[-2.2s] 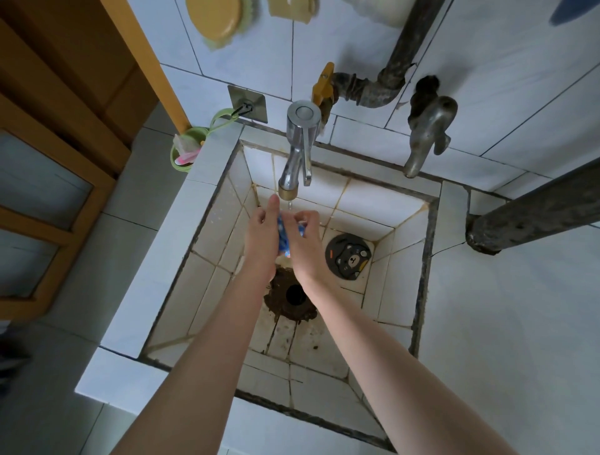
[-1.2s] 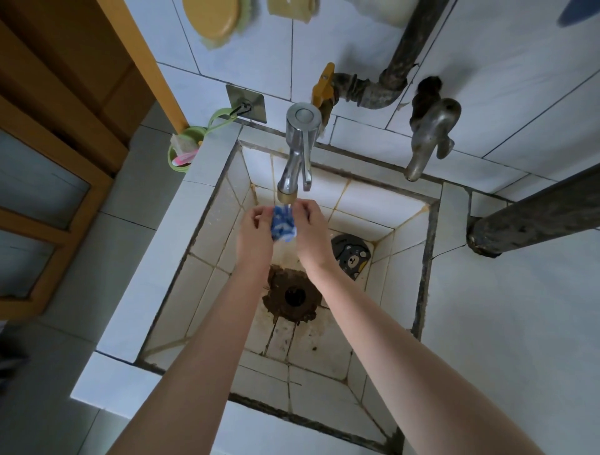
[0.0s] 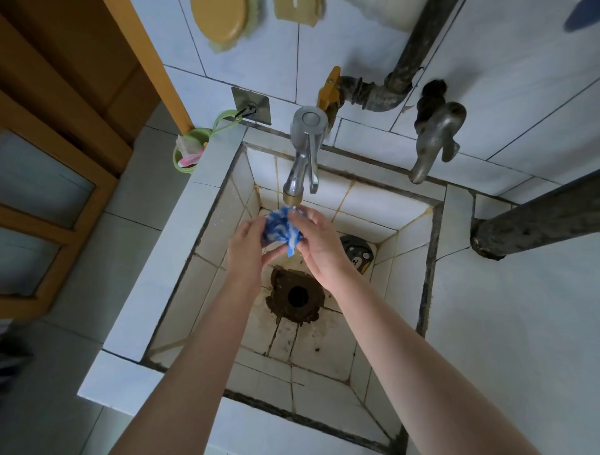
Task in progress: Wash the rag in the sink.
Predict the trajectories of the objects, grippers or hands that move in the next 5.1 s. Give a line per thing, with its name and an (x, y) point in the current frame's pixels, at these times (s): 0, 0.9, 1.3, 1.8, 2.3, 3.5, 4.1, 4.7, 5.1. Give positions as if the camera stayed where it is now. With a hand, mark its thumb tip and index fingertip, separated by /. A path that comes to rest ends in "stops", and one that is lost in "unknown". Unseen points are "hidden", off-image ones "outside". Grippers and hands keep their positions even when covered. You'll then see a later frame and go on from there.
left hand: (266, 220)/(272, 218) (267, 209)/(284, 216) (261, 207)/(274, 213) (268, 216)/(280, 220) (270, 214)/(283, 221) (281, 226)/(281, 219) (287, 227)/(283, 216) (259, 215)/(274, 216) (271, 214)/(289, 225)
right hand: (287, 216)/(283, 213) (276, 212)/(279, 230) (283, 212)/(278, 213) (293, 203)/(286, 209) (296, 204)/(285, 219) (291, 212)/(280, 211) (297, 203)/(285, 209) (293, 218)/(285, 217) (287, 215)/(290, 225)

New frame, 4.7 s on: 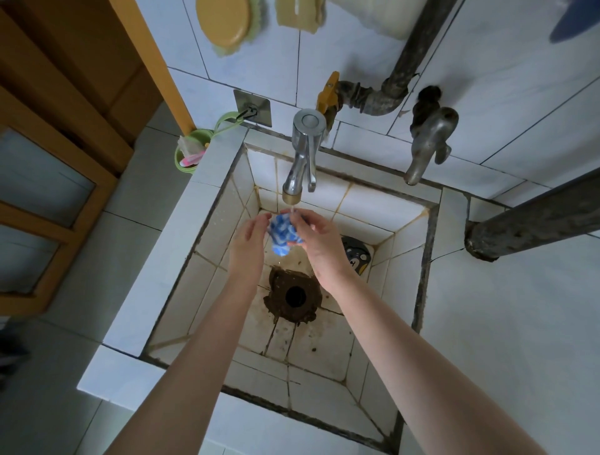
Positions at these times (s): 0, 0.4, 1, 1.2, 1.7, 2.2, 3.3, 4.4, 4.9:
blue and white zigzag rag: (282, 232) (283, 234) (274, 227) (290, 216) (292, 224) (284, 224) (285, 224) (285, 232) (281, 223)
left hand: (258, 214)/(273, 215) (270, 214)/(288, 225) (260, 210)/(274, 220) (270, 211)/(283, 215) (281, 215)/(286, 207) (279, 220)/(282, 208) (275, 228)/(272, 215) (281, 226)/(289, 222) (276, 229)/(277, 212)
right hand: (292, 217)/(283, 217) (285, 215)/(288, 224) (286, 213)/(282, 217) (277, 206)/(275, 208) (290, 216)/(290, 212) (293, 210)/(284, 207) (293, 211)/(295, 198) (292, 208)/(275, 212) (278, 219)/(272, 206)

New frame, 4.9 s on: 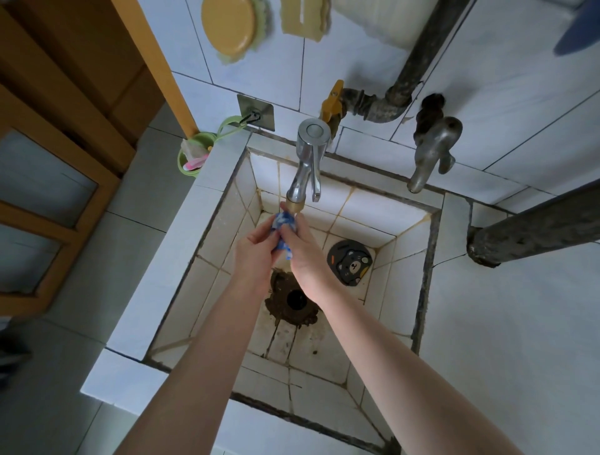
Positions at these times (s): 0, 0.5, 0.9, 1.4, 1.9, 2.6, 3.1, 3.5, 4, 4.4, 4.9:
blue and white zigzag rag: (284, 228) (285, 230) (290, 231) (289, 244) (286, 237) (286, 241) (286, 244) (277, 225) (292, 226) (281, 231) (285, 233)
left hand: (278, 234)/(280, 217) (279, 224)/(279, 220) (289, 230)/(283, 225) (267, 216)/(290, 223) (271, 220)/(284, 230) (272, 219)/(284, 224) (284, 218)/(299, 223) (275, 227)/(277, 212) (287, 227)/(285, 218) (277, 227)/(281, 222) (268, 217)/(279, 217)
right hand: (281, 224)/(275, 210) (292, 217)/(282, 211) (300, 212)/(288, 217) (292, 225)/(288, 219) (289, 223)/(282, 225) (285, 221)/(271, 219) (289, 209)/(276, 208) (285, 220)/(275, 204) (312, 204)/(297, 206) (288, 213)/(274, 215) (311, 218)/(300, 213)

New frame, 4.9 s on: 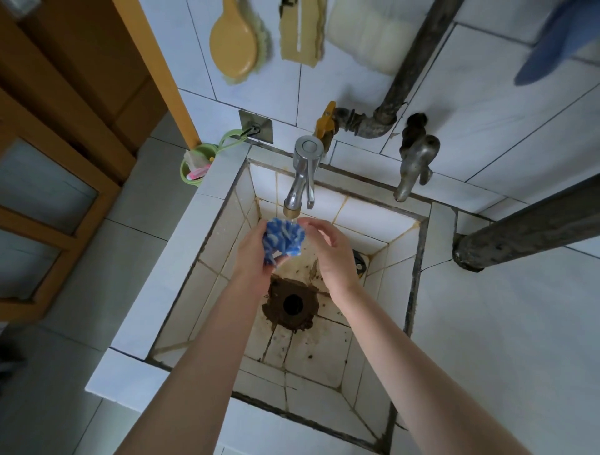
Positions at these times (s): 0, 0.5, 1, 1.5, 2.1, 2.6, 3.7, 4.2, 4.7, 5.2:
blue and white zigzag rag: (282, 239) (280, 255) (269, 271) (272, 279) (285, 302) hidden (323, 318) (330, 325) (337, 333) (344, 341)
left hand: (266, 223)/(276, 224) (263, 235)/(270, 238) (253, 249)/(261, 255) (253, 252)/(265, 254) (288, 266)/(297, 268) (286, 267)/(284, 305) (316, 265)/(323, 286) (275, 312)/(276, 310) (284, 308)/(284, 305) (282, 307)/(282, 303)
right hand: (306, 224)/(296, 220) (331, 218)/(312, 201) (306, 210)/(285, 200) (290, 272)/(287, 254) (302, 295)/(288, 289) (335, 315)/(320, 316) (309, 284)/(297, 293) (336, 269)/(324, 306) (343, 284)/(345, 304) (315, 293)/(325, 321)

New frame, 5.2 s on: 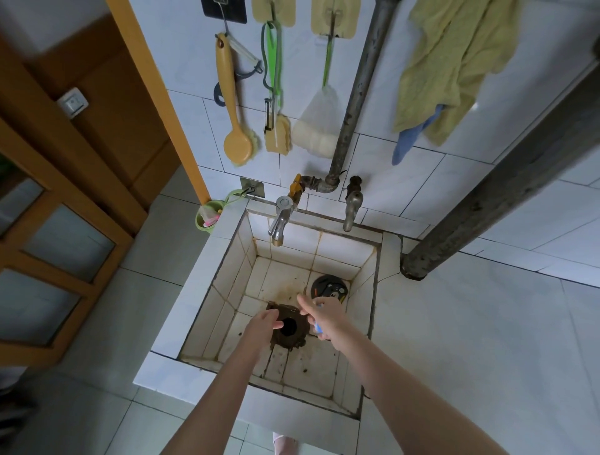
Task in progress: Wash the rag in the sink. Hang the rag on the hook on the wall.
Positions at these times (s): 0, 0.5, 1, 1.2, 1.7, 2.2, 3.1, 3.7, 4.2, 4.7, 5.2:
blue and white zigzag rag: (318, 327) (313, 322) (309, 317) (307, 315) (280, 313) (292, 309) (315, 301) (335, 282) (415, 266) outside hidden
left hand: (275, 311)/(276, 311) (275, 309)/(276, 310) (279, 306)/(280, 308) (284, 301)/(288, 306) (283, 297)/(287, 305) (279, 286)/(286, 312) (307, 287)/(306, 288) (316, 264)/(323, 272) (407, 266)/(403, 252) outside unknown
right hand: (296, 296)/(304, 314) (322, 301)/(318, 292) (318, 290)/(312, 303) (306, 282)/(301, 308) (309, 309)/(306, 314) (314, 317)/(309, 317) (325, 294)/(321, 289) (340, 281)/(339, 269) (426, 264)/(425, 249) outside unknown

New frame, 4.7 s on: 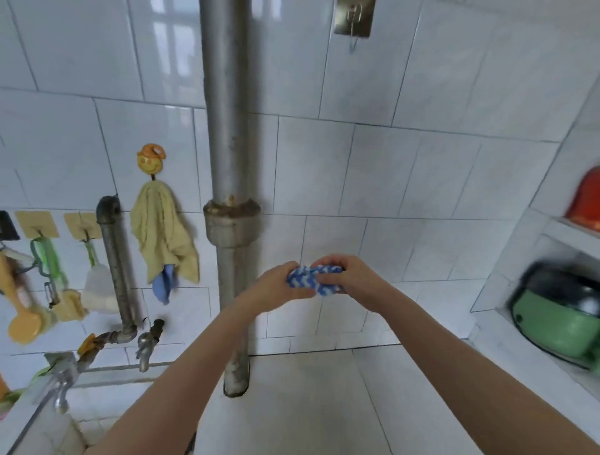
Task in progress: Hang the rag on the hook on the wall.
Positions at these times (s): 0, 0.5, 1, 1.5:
blue and white zigzag rag: (315, 279) (362, 102) (359, 17) (353, 67)
left hand: (317, 291)/(305, 282) (347, 97)/(351, 88) (343, 8)/(338, 6) (338, 61)/(335, 77)
right hand: (318, 283)/(314, 271) (370, 107)/(373, 93) (378, 21)/(377, 7) (361, 69)/(362, 58)

